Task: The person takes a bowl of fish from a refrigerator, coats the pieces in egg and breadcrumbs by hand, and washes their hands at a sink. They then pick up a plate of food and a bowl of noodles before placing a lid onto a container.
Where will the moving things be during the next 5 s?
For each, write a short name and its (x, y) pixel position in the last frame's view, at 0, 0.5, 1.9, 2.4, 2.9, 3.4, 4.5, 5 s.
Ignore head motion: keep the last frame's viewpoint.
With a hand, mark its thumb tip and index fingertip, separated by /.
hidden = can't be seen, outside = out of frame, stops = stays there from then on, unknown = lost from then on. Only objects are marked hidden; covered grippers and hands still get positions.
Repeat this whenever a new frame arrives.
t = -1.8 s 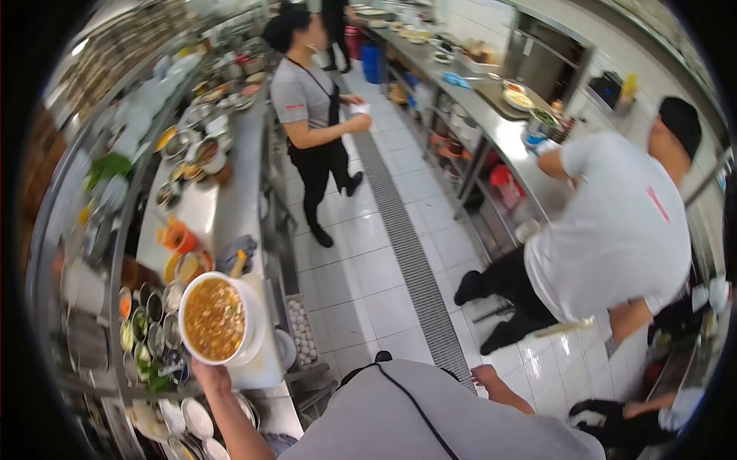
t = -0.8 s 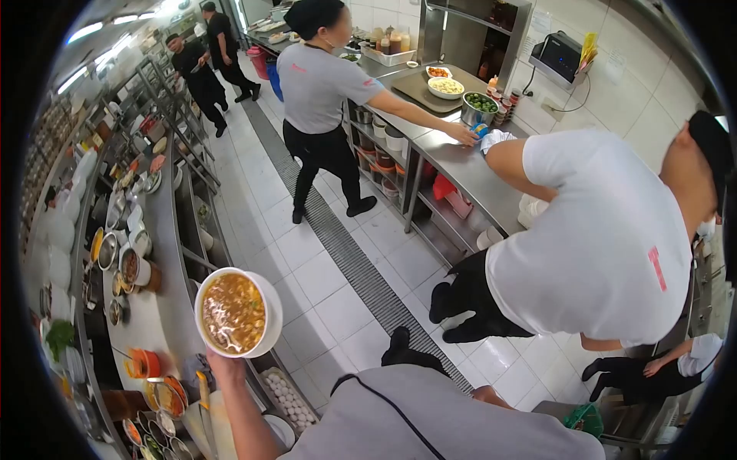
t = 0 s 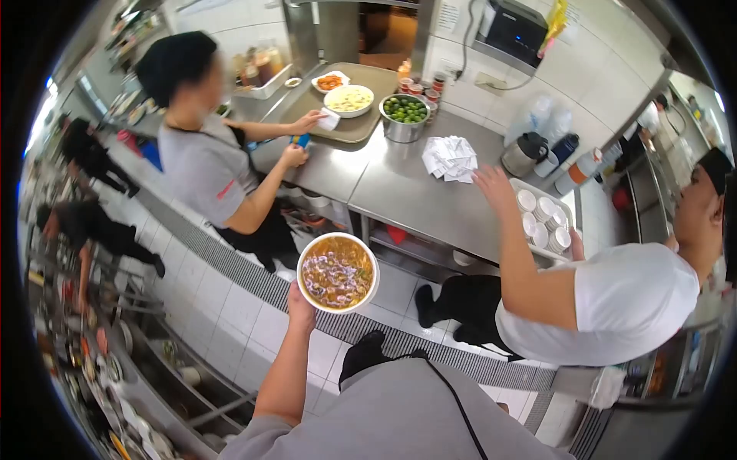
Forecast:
white bowl of soup: (337, 273) (357, 210) hidden hidden hidden hidden hidden hidden
left hand: (307, 278)/(309, 270) (335, 212)/(336, 208) (485, 396)/(481, 389) (589, 417)/(591, 411) (580, 439)/(582, 433) (611, 436)/(610, 434) unknown
right hand: (482, 399)/(484, 401) (444, 427)/(444, 430) outside outside outside outside outside outside

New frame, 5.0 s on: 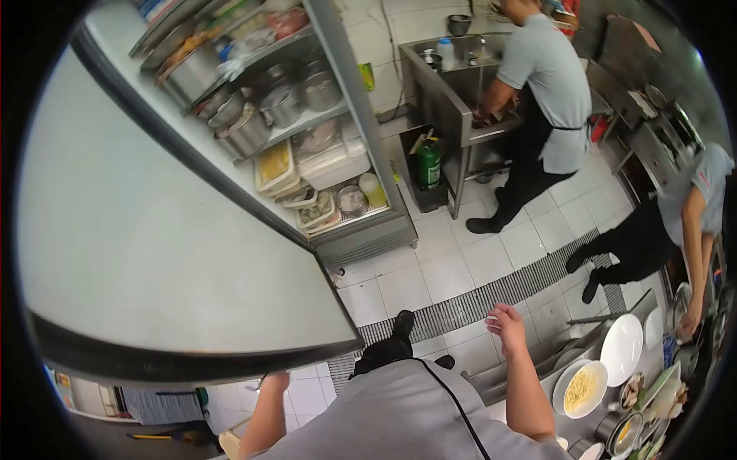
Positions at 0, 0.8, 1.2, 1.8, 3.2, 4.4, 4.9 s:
steel refrigerator door: (161, 247) (168, 254) (168, 254) (238, 253) (460, 378) stops
steel bowl of raw fish: (318, 136) (318, 136) (311, 145) (395, 275) (514, 446) stops
small white dish for fried food: (654, 327) (654, 327) (654, 327) (654, 327) (654, 327) outside outside
left hand: (263, 346)/(271, 337) (308, 320)/(309, 319) (329, 372)/(333, 373) (317, 341)/(315, 337) (557, 274)/(554, 265) outside outside
right hand: (496, 308)/(494, 303) (330, 171)/(332, 169) (317, 144)/(317, 141) (408, 286)/(414, 279) outside outside outside

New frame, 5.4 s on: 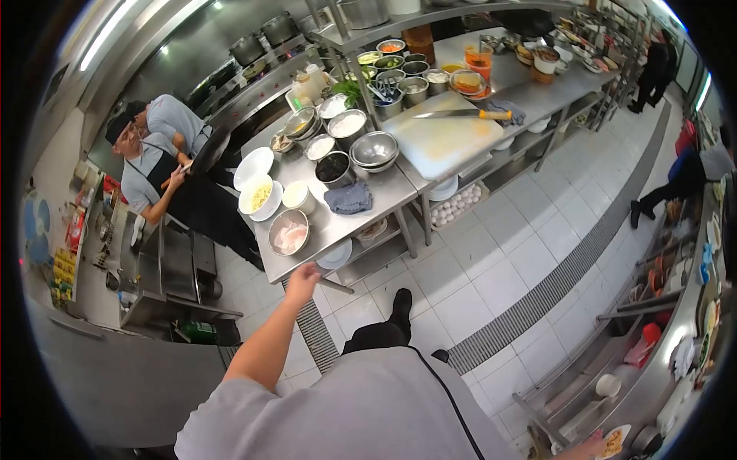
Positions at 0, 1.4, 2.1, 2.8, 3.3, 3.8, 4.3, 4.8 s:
steel bowl of beaten egg: (302, 122) (304, 124) (333, 146) (320, 216) (310, 183) (303, 128) stops
steel bowl of breadcrumbs: hidden (308, 132) (334, 157) (325, 224) stops
raw fish piece: hidden (304, 243) (299, 245) (291, 238) (282, 242) (274, 254) (287, 177) (345, 119)
left hand: (320, 273)/(317, 262) (288, 230)/(285, 230) (282, 231)/(279, 230) (274, 225)/(272, 228) (266, 228)/(266, 229) (260, 237)/(262, 240) (276, 154)/(277, 156) (336, 103)/(334, 104)
right hand: (602, 424)/(598, 427) (313, 114)/(318, 112) (344, 135)/(342, 128) (338, 201)/(340, 196) (326, 169)/(327, 166) (313, 122)/(318, 120) (380, 122)/(382, 117) (411, 136)/(411, 129)

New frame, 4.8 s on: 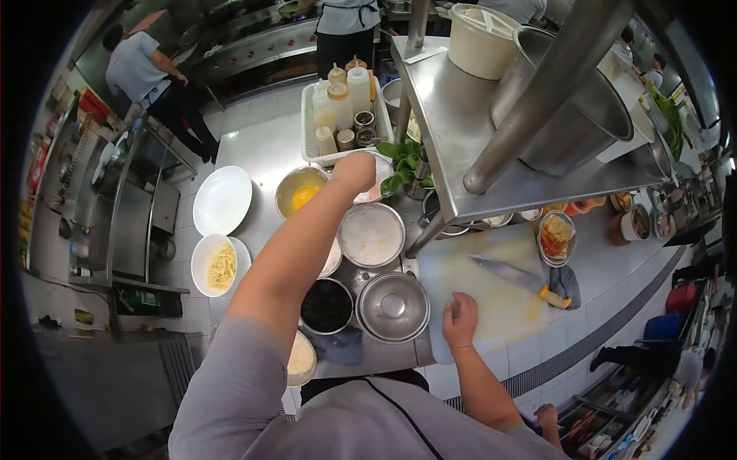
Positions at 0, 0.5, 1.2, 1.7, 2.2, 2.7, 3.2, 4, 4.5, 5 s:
raw fish piece: (373, 190) (354, 186) (324, 182) (310, 198) (310, 198) (310, 198) (310, 198) hidden hidden hidden
raw fish piece: hidden hidden hidden hidden hidden (286, 235) (323, 212) (370, 183) (307, 200) (307, 200)
left hand: (370, 176)/(367, 172) (371, 192)/(368, 184) (309, 178)/(305, 168) (242, 348)/(239, 337) (249, 353)/(246, 342) (282, 230)/(279, 225) (371, 189)/(375, 185) (368, 176)/(365, 168) (253, 228)/(250, 220) (239, 350)/(235, 341)

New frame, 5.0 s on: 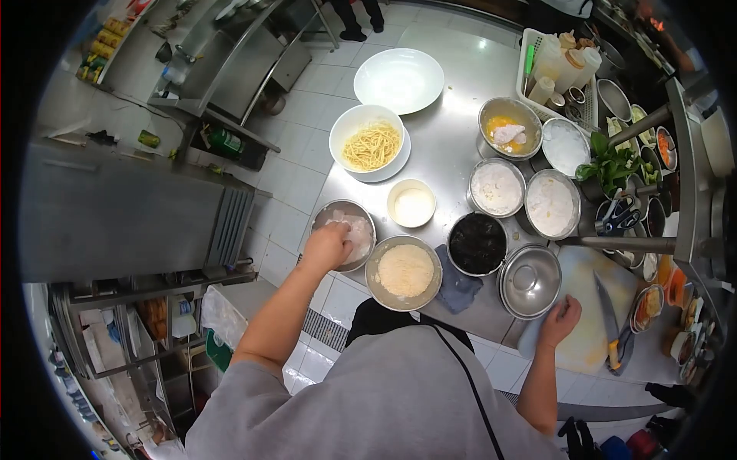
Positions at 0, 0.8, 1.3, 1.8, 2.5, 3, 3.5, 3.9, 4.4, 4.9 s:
raw fish piece: hidden (570, 146) hidden hidden (515, 133) (515, 133) (515, 133) (515, 133) hidden hidden
raw fish piece: hidden hidden hidden hidden hidden (342, 224) (567, 136) (552, 135) (533, 134) (514, 134)
left hand: (347, 241)/(346, 229) (578, 142)/(573, 137) (561, 159)/(559, 156) (563, 158)/(562, 153) (367, 197)/(366, 187) (342, 228)/(338, 222) (568, 137)/(567, 129) (562, 163)/(559, 159) (571, 151)/(567, 146) (419, 143)/(417, 130)

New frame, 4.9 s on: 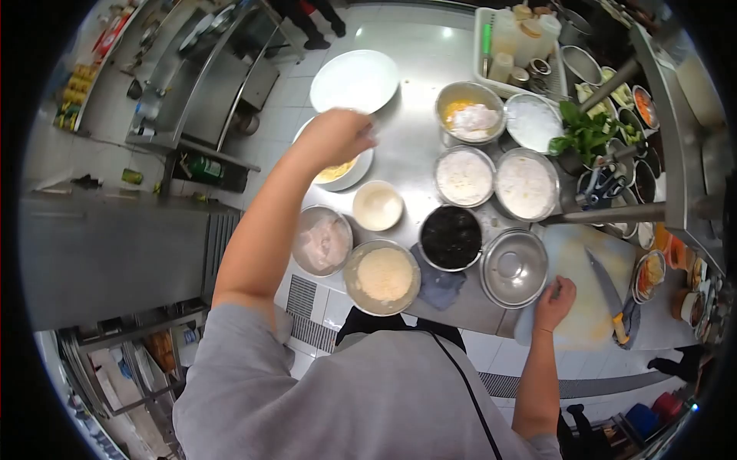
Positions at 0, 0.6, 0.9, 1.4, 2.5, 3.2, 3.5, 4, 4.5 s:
raw fish piece: hidden hidden (324, 231) (538, 127) (533, 121) (468, 115) stops
raw fish piece: hidden hidden hidden hidden hidden hidden (318, 233) (497, 103) hidden
left hand: (369, 145)/(366, 132) (314, 253)/(323, 247) (310, 232)/(315, 223) (533, 129)/(534, 124) (535, 114)/(532, 110) (319, 237)/(317, 227) (321, 239)/(316, 231) (497, 110)/(495, 100) (531, 137)/(528, 132)

